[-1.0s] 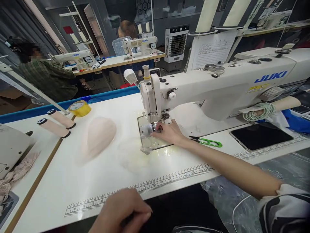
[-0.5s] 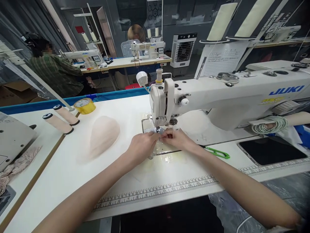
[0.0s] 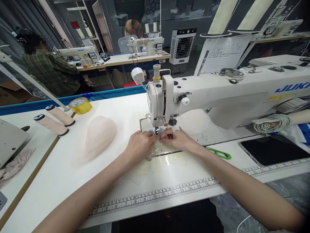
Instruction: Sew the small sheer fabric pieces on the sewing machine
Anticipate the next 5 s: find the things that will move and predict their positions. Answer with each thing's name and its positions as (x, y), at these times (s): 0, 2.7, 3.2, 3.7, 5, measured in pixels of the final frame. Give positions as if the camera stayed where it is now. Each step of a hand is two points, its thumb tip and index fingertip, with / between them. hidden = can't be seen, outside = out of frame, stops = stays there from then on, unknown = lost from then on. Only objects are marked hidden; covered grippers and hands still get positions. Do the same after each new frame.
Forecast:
white swing-away sewing guide attachment: (164, 133) hidden hidden (168, 128) (172, 127)

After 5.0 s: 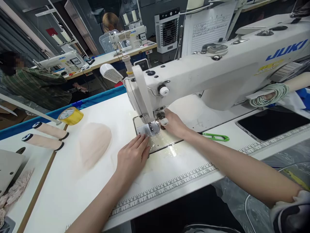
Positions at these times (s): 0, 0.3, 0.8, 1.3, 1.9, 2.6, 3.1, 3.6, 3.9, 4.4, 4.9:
small sheer fabric piece: hidden hidden hidden hidden hidden hidden (123, 172) (123, 172) (133, 167) (142, 156) (141, 163)
white swing-away sewing guide attachment: (164, 122) (163, 122) (166, 111) (166, 111) (162, 121) stops
left hand: (148, 146)/(149, 138) (149, 145)/(149, 137) (149, 146)/(150, 138) (149, 146)/(150, 138) (149, 146)/(151, 138) (148, 147)/(149, 139) (117, 136)/(120, 131) (125, 149)/(125, 142) (130, 145)/(127, 139) (136, 151)/(135, 156) (132, 150)/(123, 167)
right hand: (160, 119)/(159, 121) (162, 117)/(160, 119) (164, 112)/(164, 115) (163, 110)/(165, 112) (160, 110)/(164, 111) (165, 114)/(169, 115) unknown

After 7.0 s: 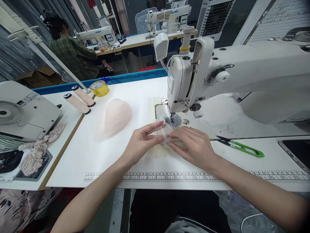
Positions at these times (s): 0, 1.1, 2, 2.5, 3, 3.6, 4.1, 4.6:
green thread snips: (241, 148) (241, 148) (241, 148) (241, 148) (225, 152) (178, 134) stops
left hand: (165, 138)/(164, 122) (162, 132)/(163, 120) (160, 128)/(163, 122) (162, 132)/(166, 122) (164, 136)/(167, 121) (162, 130)/(165, 122) stops
right hand: (169, 142)/(170, 138) (169, 142)/(169, 145) (183, 138)/(182, 139) (253, 163)/(232, 144) (231, 157)/(216, 140) (178, 136)/(167, 125) (174, 133)/(168, 124) (174, 133)/(168, 124)

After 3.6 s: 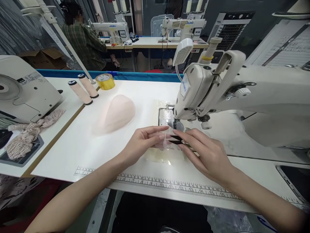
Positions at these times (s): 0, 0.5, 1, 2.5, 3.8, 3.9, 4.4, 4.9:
green thread snips: (183, 142) (182, 141) (181, 140) (177, 140) (184, 165) (181, 165) (181, 162) (179, 161)
small sheer fabric piece: (166, 140) (166, 142) (166, 142) (166, 145) (170, 145) (170, 144) (168, 141) (168, 143)
left hand: (167, 135)/(170, 127) (167, 136)/(171, 129) (167, 137)/(171, 129) (167, 138)/(172, 137) (170, 143)/(173, 132) (169, 143)/(173, 131) (170, 146)/(171, 131) (169, 143)/(170, 131)
right hand: (183, 144)/(173, 131) (177, 140)/(173, 129) (177, 140)/(174, 130) (177, 141)/(173, 131) (172, 158)/(171, 151) (171, 155)/(170, 150) (179, 150)/(172, 152) (171, 148)/(171, 149)

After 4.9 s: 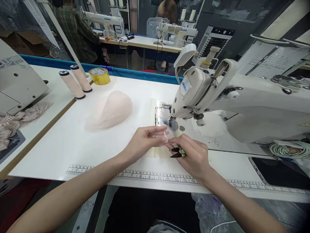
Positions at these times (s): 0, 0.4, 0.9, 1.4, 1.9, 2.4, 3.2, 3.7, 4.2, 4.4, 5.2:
green thread snips: (180, 153) (181, 151) (177, 163) (177, 154) (194, 142) (184, 152) (178, 151) (179, 151) (175, 151) (175, 151) (180, 150)
small sheer fabric piece: (167, 138) (167, 138) (164, 138) (169, 135) (178, 147) (172, 143) (169, 144) (169, 147) (168, 147) (167, 147) (170, 147)
left hand: (169, 138)/(169, 127) (170, 140)/(168, 127) (168, 137)/(167, 126) (167, 139)/(170, 123) (178, 155)/(178, 156) (173, 142)/(174, 150) (173, 142)/(174, 150) (174, 142)/(172, 152) (172, 143)/(163, 152) (172, 143)/(161, 153) (173, 152)/(176, 143)
right hand: (170, 143)/(170, 143) (178, 146)/(172, 147) (177, 157)/(166, 161) (179, 148)/(170, 140) (182, 138)/(179, 135) (182, 153)/(179, 142) (177, 152)/(175, 143) (179, 152)/(176, 143) (175, 153)/(176, 145) (175, 152)/(176, 146) (180, 152)/(182, 146)

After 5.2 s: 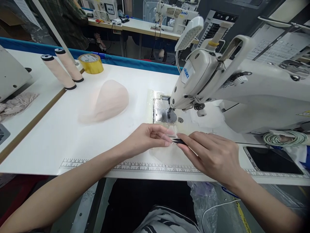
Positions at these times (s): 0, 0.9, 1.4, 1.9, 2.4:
left hand: (173, 144)/(175, 134) (174, 145)/(173, 126) stops

